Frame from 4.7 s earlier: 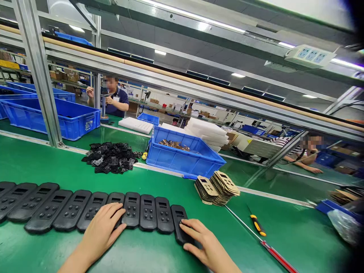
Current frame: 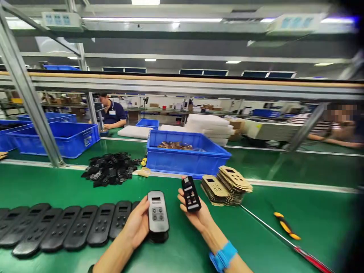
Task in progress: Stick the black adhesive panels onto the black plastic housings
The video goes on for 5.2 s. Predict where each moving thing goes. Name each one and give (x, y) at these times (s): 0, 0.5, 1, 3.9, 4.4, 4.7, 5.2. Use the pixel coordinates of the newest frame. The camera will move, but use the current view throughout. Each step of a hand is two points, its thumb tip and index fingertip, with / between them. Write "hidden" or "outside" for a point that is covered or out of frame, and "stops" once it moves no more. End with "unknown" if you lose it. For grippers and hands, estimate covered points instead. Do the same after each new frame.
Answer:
black plastic housing: (158, 212) (160, 223) (167, 227) hidden hidden hidden (184, 208)
black plastic housing: (159, 236) (159, 236) (159, 236) hidden hidden hidden (159, 224)
black adhesive panel: (191, 194) (170, 221) (168, 226) hidden hidden hidden (185, 207)
tan backing paper: hidden hidden hidden hidden hidden (164, 199) (143, 176)
left hand: (151, 201)/(152, 193) (159, 208)/(162, 199) (159, 208)/(162, 202) unknown
right hand: (190, 187)/(183, 179) (173, 205)/(171, 195) (169, 212)/(167, 201) unknown

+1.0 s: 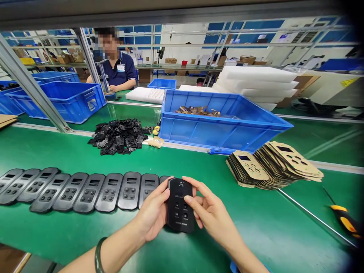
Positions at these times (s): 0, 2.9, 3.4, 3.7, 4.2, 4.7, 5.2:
black plastic housing: (180, 206) hidden hidden hidden (205, 189) stops
black plastic housing: (164, 180) hidden hidden hidden (171, 203) (172, 193) (168, 196)
black adhesive panel: (181, 205) hidden hidden hidden (205, 187) stops
black adhesive panel: hidden hidden hidden hidden (226, 172) (199, 191) (180, 194)
tan backing paper: hidden hidden hidden (177, 174) (152, 148) stops

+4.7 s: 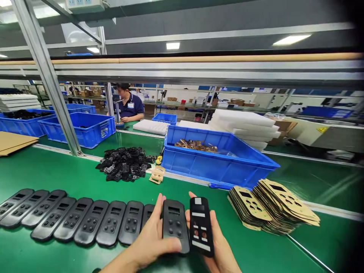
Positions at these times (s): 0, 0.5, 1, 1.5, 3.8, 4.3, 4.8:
black plastic housing: (175, 226) (171, 229) (176, 234) (176, 233) hidden hidden hidden
black adhesive panel: (201, 226) (183, 228) (177, 233) (177, 232) hidden hidden hidden
left hand: (176, 238)/(162, 194) (171, 215)/(172, 205) (169, 216)/(172, 206) (175, 222)/(176, 207) unknown
right hand: (210, 208)/(194, 195) (190, 213)/(188, 200) (183, 219)/(182, 204) (183, 222)/(183, 204) unknown

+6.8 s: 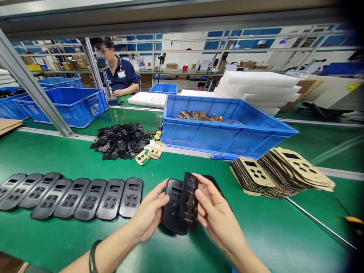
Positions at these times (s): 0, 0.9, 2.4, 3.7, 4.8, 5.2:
black plastic housing: (175, 206) (176, 206) (216, 195) stops
black plastic housing: (131, 197) (131, 197) (131, 197) (131, 197) (165, 194) (170, 202)
black adhesive panel: (189, 200) (177, 205) (216, 191) stops
black adhesive panel: hidden hidden hidden (197, 207) (217, 199) (213, 202)
tan backing paper: hidden hidden hidden (181, 206) (156, 165) (156, 165)
left hand: (172, 197)/(171, 180) (176, 199)/(176, 183) (174, 197)/(171, 181) (170, 201)/(164, 201) (172, 210)/(162, 173) (174, 200)/(173, 182)
right hand: (196, 188)/(194, 175) (184, 195)/(184, 179) (233, 175)/(228, 169) (196, 219)/(190, 184) (242, 191)/(211, 170) (233, 186)/(204, 168)

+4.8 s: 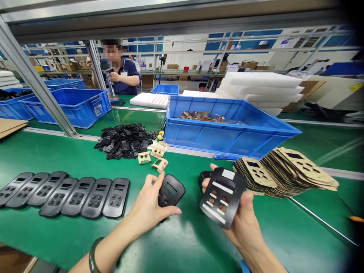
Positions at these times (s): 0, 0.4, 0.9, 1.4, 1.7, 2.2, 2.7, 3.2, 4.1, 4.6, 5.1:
black plastic housing: (170, 193) (176, 201) (176, 204) (181, 204) (181, 204) (184, 207) (184, 202) (217, 188) (221, 191) stops
black adhesive panel: (222, 197) (219, 201) (184, 204) (182, 203) (182, 204) (184, 206) (185, 201) (218, 186) (221, 189) stops
black adhesive panel: hidden hidden hidden hidden hidden hidden hidden hidden (197, 197) (184, 217) (245, 182)
tan backing paper: hidden hidden hidden hidden hidden hidden hidden hidden hidden (178, 215) (152, 164)
left hand: (177, 208)/(167, 172) (179, 199)/(178, 181) (177, 191)/(180, 183) (176, 192)/(176, 182) (179, 195)/(178, 182) (184, 205)/(182, 181) (200, 230)/(186, 183) (191, 216)/(179, 181) (178, 191)/(176, 189) (179, 211)/(172, 209) (152, 186)/(151, 170)
right hand: (248, 190)/(215, 169) (238, 184)/(208, 168) (194, 192)/(191, 179) (189, 195)/(188, 180) (188, 196)/(187, 181) (190, 196)/(187, 181) (191, 193)/(192, 181) (221, 173)/(214, 169) (220, 189)/(209, 178) (181, 233)/(179, 196) (253, 182)/(243, 165)

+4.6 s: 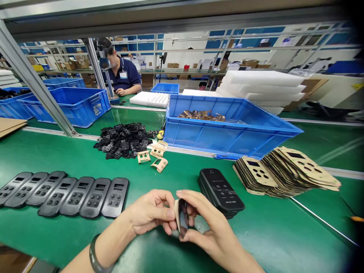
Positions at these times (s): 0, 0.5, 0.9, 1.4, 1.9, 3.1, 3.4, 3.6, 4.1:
black plastic housing: (115, 197) (115, 197) (131, 209) (158, 235) (158, 237) (165, 236) (165, 232) (167, 236) (224, 187)
black adhesive panel: (183, 217) (246, 184) (197, 217) (195, 227) (170, 232) (165, 234) (166, 231) (167, 235) (225, 184)
tan backing paper: (177, 215) (151, 163) (143, 173) stops
left hand: (178, 212)/(171, 209) (151, 185)/(150, 169) (130, 220)/(134, 190) (156, 229)/(151, 201) (155, 226)/(156, 207) (164, 232)/(157, 203) (187, 264)/(157, 200) (173, 238)/(153, 202) (195, 215)/(186, 185)
right hand: (180, 234)/(179, 196) (253, 182)/(244, 164) (215, 214)/(192, 179) (195, 198)/(176, 185) (175, 212)/(170, 194) (169, 217)/(164, 201) (168, 216)/(165, 203) (169, 217)/(166, 202) (232, 167)/(222, 162)

